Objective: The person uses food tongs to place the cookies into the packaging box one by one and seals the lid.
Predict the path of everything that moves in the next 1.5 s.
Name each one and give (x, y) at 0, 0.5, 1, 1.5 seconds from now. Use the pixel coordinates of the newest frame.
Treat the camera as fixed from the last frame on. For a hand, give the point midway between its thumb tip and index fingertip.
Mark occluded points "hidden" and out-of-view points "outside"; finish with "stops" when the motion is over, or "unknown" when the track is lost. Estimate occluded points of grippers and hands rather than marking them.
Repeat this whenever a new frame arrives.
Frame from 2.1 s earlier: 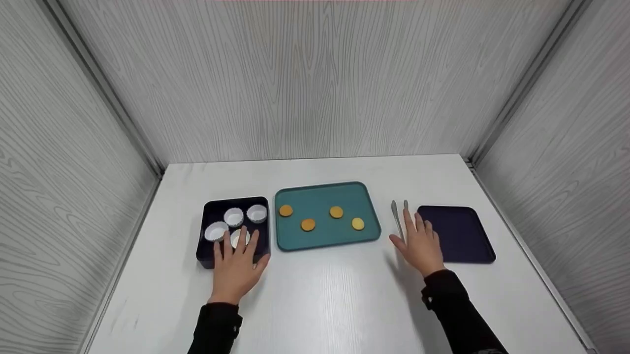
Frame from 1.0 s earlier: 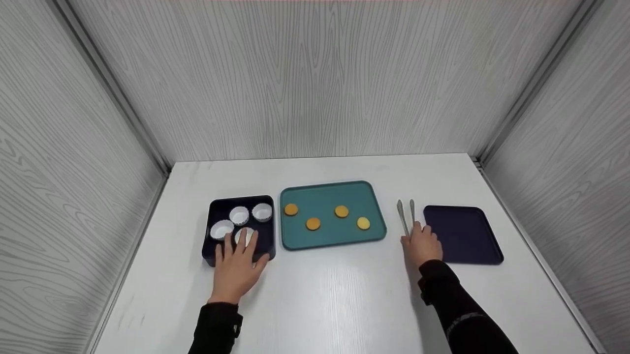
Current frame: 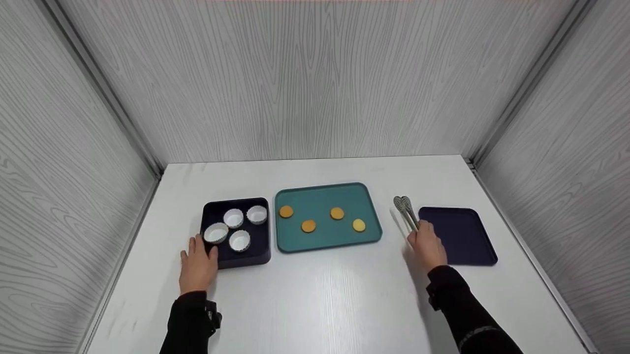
dark square box with white paper cups: (235, 233) (236, 240) (236, 249) (237, 258)
left hand: (201, 236) (195, 249) (195, 258) (193, 269)

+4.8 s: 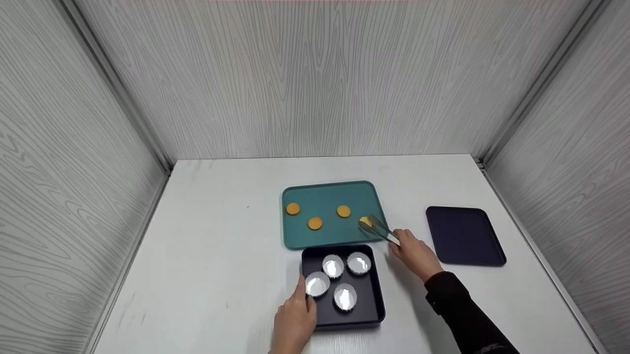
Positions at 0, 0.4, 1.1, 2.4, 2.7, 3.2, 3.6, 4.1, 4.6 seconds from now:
metal food tongs: (382, 231) (382, 230) (381, 231) (386, 244) (386, 255) (382, 265) stops
pale yellow round cookie: (365, 222) (365, 222) (365, 222) (362, 229) (361, 242) (360, 257) stops
right hand: (388, 235) (387, 233) (384, 235) (390, 246) (391, 256) (389, 267) (387, 267) (387, 266) (382, 265)

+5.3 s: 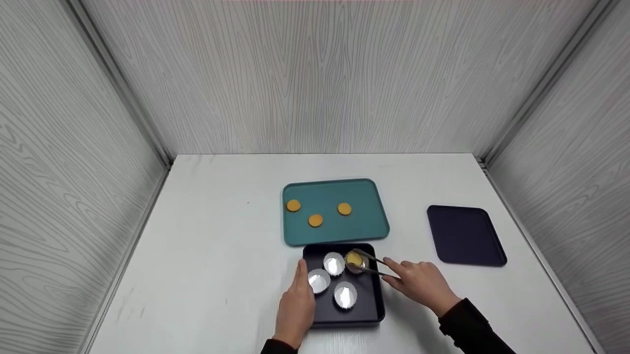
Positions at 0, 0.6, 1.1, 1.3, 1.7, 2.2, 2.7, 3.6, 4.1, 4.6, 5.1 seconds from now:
metal food tongs: (376, 265) (376, 265) (376, 265) (376, 265) (375, 266) (376, 266) (379, 265) (379, 265) (382, 265) (382, 242) (372, 216)
right hand: (380, 264) (379, 265) (377, 266) (377, 266) (377, 264) (379, 262) (382, 261) (381, 262) (385, 264) (387, 244) (378, 220)

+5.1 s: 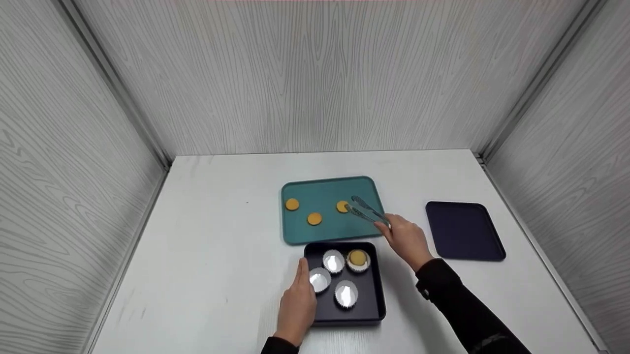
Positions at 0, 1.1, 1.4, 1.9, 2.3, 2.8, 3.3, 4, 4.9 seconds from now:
metal food tongs: (370, 213) (357, 215) (357, 214) (360, 214) (366, 213) (369, 216) (367, 226) (358, 254) (356, 266)
orange round cookie: (343, 206) (343, 206) (342, 205) (347, 204) (351, 205) (351, 207) (347, 213) (334, 242) (333, 259)
right hand: (376, 218) (364, 219) (363, 218) (366, 217) (372, 217) (377, 220) (376, 229) (372, 256) (369, 268)

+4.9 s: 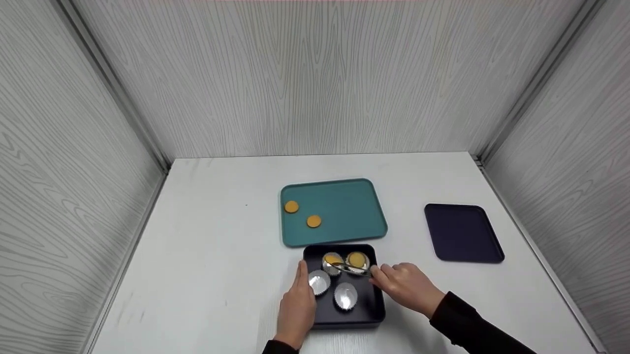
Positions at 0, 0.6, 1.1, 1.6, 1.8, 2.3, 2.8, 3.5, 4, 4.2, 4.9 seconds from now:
metal food tongs: (355, 268) (354, 268) (356, 266) (357, 262) (359, 252) (359, 236) (356, 227) (348, 223) (342, 225) (341, 226) (335, 227)
right hand: (368, 270) (366, 270) (365, 268) (365, 260) (367, 253) (366, 238) (362, 228) (353, 224) (348, 226) (346, 226) (341, 224)

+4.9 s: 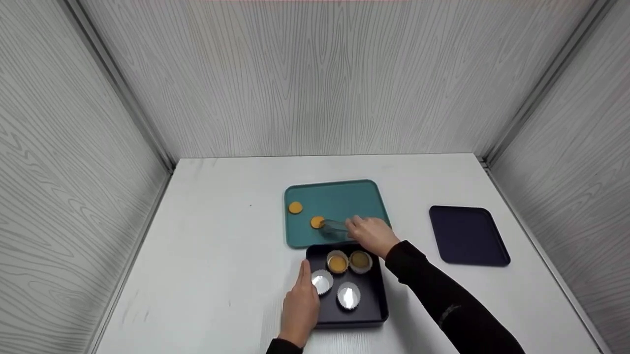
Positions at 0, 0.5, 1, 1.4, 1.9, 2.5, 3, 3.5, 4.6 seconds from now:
metal food tongs: (339, 228) (335, 225) (338, 222) (344, 219) (354, 223) (355, 235) (356, 253) (356, 266) (347, 280)
orange round cookie: (317, 222) (317, 220) (317, 216) (322, 211) (329, 213) (328, 225) (329, 243) (328, 257) (321, 275)
right hand: (345, 225) (342, 221) (346, 221) (351, 220) (362, 224) (366, 237) (368, 253) (367, 265) (359, 272)

